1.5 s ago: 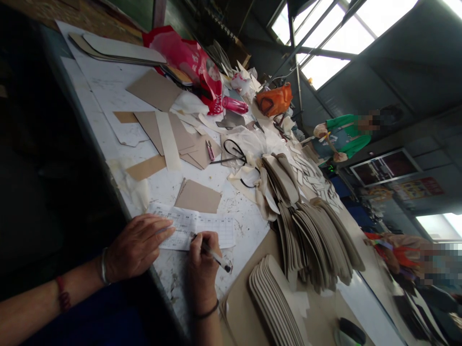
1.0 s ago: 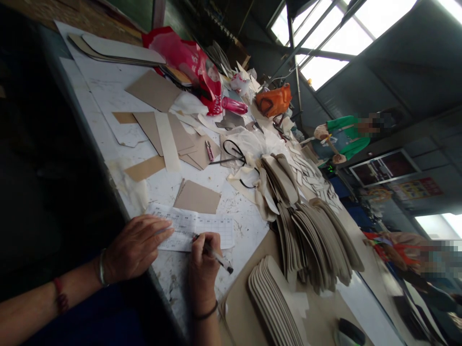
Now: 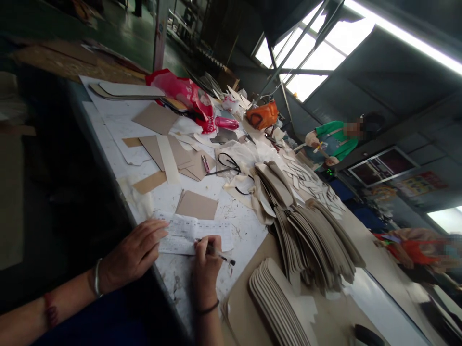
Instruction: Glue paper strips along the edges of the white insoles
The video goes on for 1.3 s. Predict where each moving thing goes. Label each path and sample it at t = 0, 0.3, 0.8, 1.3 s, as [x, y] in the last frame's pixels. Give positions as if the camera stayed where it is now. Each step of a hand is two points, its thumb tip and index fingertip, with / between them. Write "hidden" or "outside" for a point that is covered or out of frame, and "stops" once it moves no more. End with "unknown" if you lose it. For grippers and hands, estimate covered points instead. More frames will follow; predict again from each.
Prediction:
small white notebook: [193, 235] [188, 237] [188, 243] [179, 248]
left hand: [157, 244]/[169, 235] [157, 247]/[152, 224] [164, 239]/[156, 233] [151, 254]/[143, 257]
right hand: [205, 240]/[201, 245] [216, 238]/[209, 243] stops

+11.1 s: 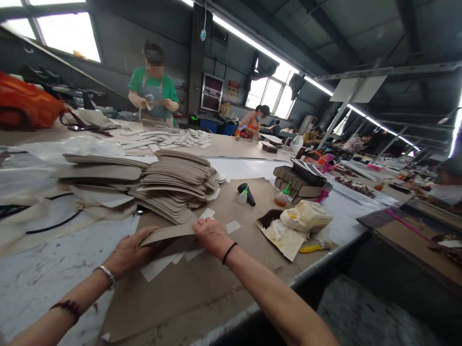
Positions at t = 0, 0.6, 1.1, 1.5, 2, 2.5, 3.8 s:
stack of white insoles: [172, 235] [171, 281] [184, 287] [186, 279] stops
bunch of white paper strips: [170, 258] [170, 258] [170, 258] [182, 228] [186, 217] [186, 214] [192, 223]
right hand: [199, 231]/[195, 227] [211, 276]/[214, 244] [226, 248]/[227, 254] [220, 235]/[218, 229] [209, 235]/[206, 235] [199, 235]/[200, 218] [204, 240]/[204, 234]

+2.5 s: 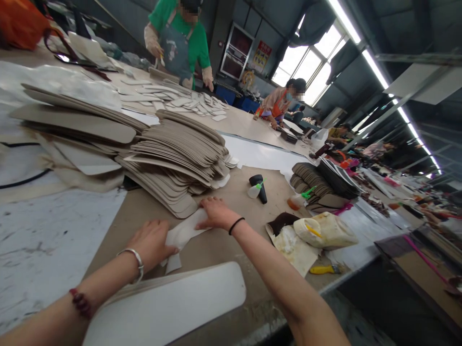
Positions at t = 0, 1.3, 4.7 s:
bunch of white paper strips: [184, 233] [191, 264] hidden
yellow glue brush: [313, 231] [313, 231] [263, 285]
left hand: [174, 247]/[168, 235] [169, 244]/[174, 244] [114, 319]/outside
right hand: [196, 230]/[201, 208] [201, 239]/[202, 231] [284, 273]/[276, 271]

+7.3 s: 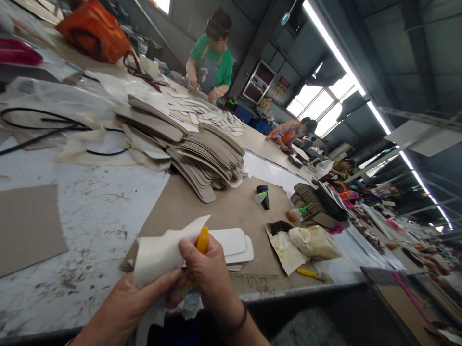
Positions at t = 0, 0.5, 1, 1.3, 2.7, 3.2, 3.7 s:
bunch of white paper strips: [157, 261] [124, 252] [142, 234] [143, 232] hidden hidden [140, 232]
single white paper strip: hidden [222, 263] [215, 262] [212, 261] [197, 249] [197, 249] [201, 243]
yellow glue brush: [197, 261] [226, 242] [202, 238] [200, 238] [240, 236] [257, 236] [261, 245]
left hand: [184, 269]/[177, 285] [158, 243]/[154, 249] [166, 243]/[162, 246] [169, 242]/[163, 248] unknown
right hand: [179, 239]/[185, 250] [208, 247]/[214, 257] [193, 249]/[202, 250] [193, 247]/[199, 251] [236, 240]/[237, 242] [252, 235]/[252, 239] [244, 232]/[249, 242]

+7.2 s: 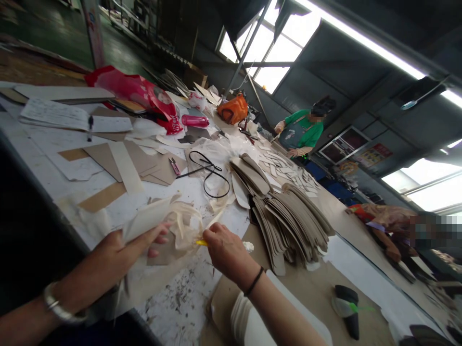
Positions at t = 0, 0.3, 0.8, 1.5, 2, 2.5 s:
bunch of white paper strips: [143, 226] [205, 229] [202, 262] [158, 259] [160, 264] [172, 264]
yellow glue brush: [213, 244] [223, 274] [243, 301] outside [244, 297] [262, 302]
crumpled beige tape: [173, 240] [182, 279] [203, 310] [189, 316] [176, 329] [165, 334]
left hand: [172, 226]/[172, 222] [213, 243]/[209, 249] [209, 295]/[196, 296] [182, 282]/[184, 277] [178, 300]/[161, 323] [178, 306]/[145, 323]
right hand: [210, 243]/[204, 244] [219, 266]/[212, 267] [235, 297]/[237, 304] outside [223, 298]/[227, 308] [235, 297]/[239, 303]

